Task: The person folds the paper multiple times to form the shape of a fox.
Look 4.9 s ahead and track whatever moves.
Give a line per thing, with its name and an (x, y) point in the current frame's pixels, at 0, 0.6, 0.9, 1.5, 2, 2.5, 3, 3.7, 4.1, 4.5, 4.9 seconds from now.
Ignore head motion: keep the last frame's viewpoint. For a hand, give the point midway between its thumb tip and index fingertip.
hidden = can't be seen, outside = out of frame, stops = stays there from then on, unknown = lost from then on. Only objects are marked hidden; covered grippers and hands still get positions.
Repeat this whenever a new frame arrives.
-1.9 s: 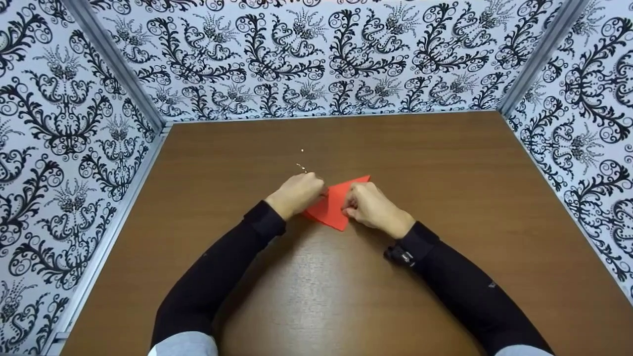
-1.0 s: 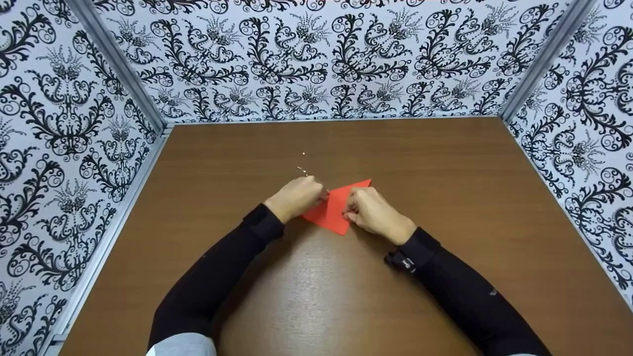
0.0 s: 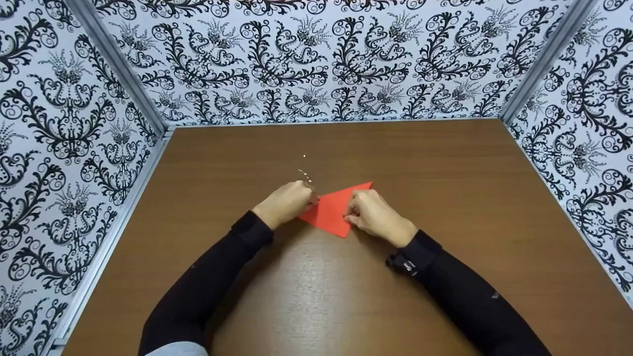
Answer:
left hand: (317, 207) (316, 207) (312, 208) (306, 209) (303, 211) (297, 213) (289, 215) (273, 219) (274, 216) (286, 209) (316, 219)

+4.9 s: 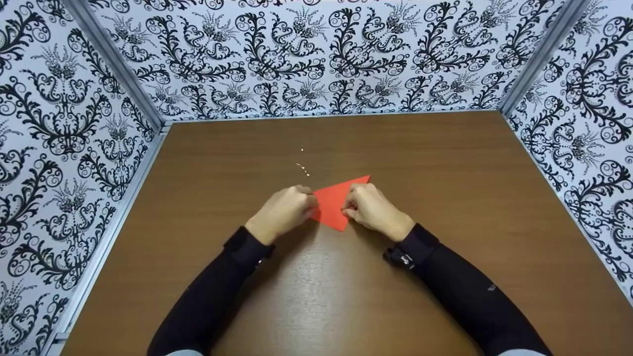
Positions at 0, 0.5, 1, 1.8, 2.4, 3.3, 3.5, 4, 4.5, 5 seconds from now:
red origami paper: (331, 204) (332, 203) (332, 204) (332, 202) (332, 202) (333, 201) (333, 201) (333, 198) (333, 188) (331, 178)
left hand: (314, 213) (317, 217) (315, 216) (315, 216) (313, 217) (313, 217) (314, 217) (315, 201) (328, 173) (329, 168)
right hand: (344, 215) (344, 214) (349, 203) (362, 180) (360, 183) (354, 185) (355, 185) (354, 181) (356, 173) (357, 169)

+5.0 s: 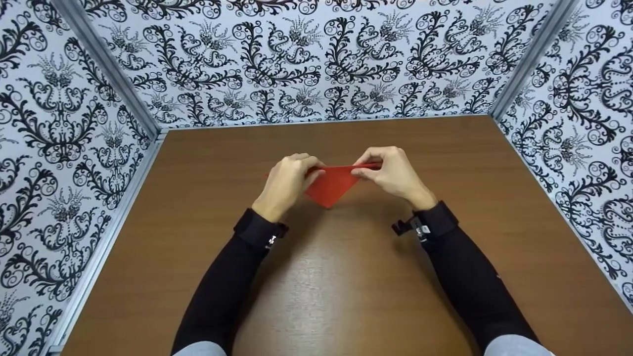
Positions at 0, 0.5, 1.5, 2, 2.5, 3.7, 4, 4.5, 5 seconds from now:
left hand: (327, 173) (326, 174) (332, 183) (332, 185) (333, 186) (330, 180) (327, 179) (324, 174) (317, 171)
right hand: (355, 174) (355, 176) (339, 183) (338, 184) (338, 186) (347, 180) (354, 177) (366, 169) (376, 165)

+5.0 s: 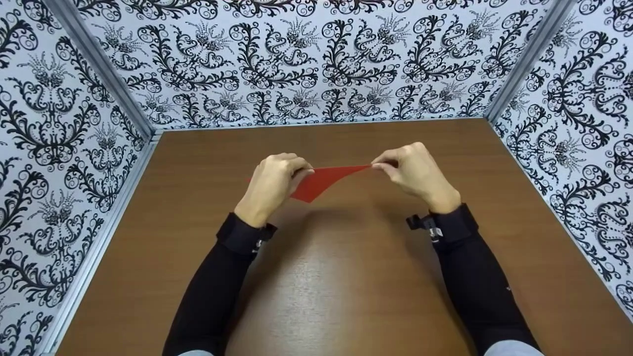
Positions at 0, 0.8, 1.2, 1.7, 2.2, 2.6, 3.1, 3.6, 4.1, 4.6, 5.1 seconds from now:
red origami paper: (318, 182) (322, 187) (327, 191) (329, 193) (333, 196) (333, 198) (335, 191) (341, 183) (344, 178) (346, 174) (351, 173)
left hand: (315, 174) (322, 179) (328, 182) (330, 184) (335, 185) (334, 187) (328, 184) (317, 178) (307, 173) (294, 166) (290, 164)
right hand: (374, 168) (345, 173) (337, 182) (338, 184) (340, 186) (339, 187) (348, 181) (357, 174) (362, 170) (367, 165) (371, 165)

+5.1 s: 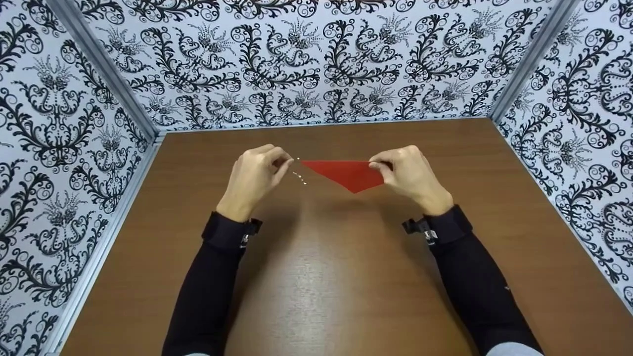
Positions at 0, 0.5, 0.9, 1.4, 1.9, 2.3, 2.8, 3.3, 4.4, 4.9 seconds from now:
red origami paper: (352, 174) (349, 180) (348, 188) (343, 199) (341, 209) (337, 212) stops
left hand: (291, 165) (307, 168) (322, 178) (323, 186) (320, 197) (316, 202) (314, 205) (316, 203) (327, 225) (327, 223)
right hand: (372, 166) (367, 171) (362, 178) (356, 185) (354, 192) (351, 199) (352, 213) (352, 212) (351, 224) (343, 244)

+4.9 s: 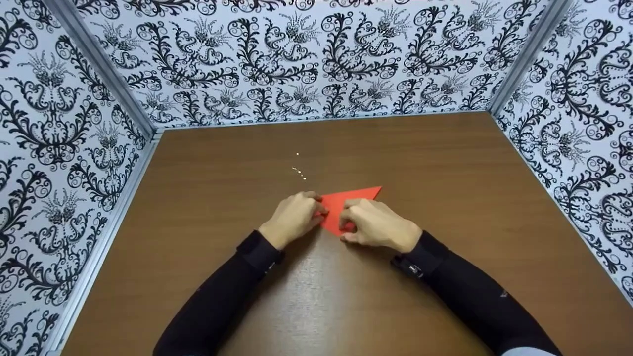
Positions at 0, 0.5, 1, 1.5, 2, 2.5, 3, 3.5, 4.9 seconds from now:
left hand: (328, 218) (328, 218) (326, 218) (328, 217) (327, 217) (326, 219) (323, 216) (319, 212) (319, 208)
right hand: (344, 238) (345, 238) (346, 236) (345, 232) (344, 228) (343, 228) (343, 216) (338, 203) (335, 197)

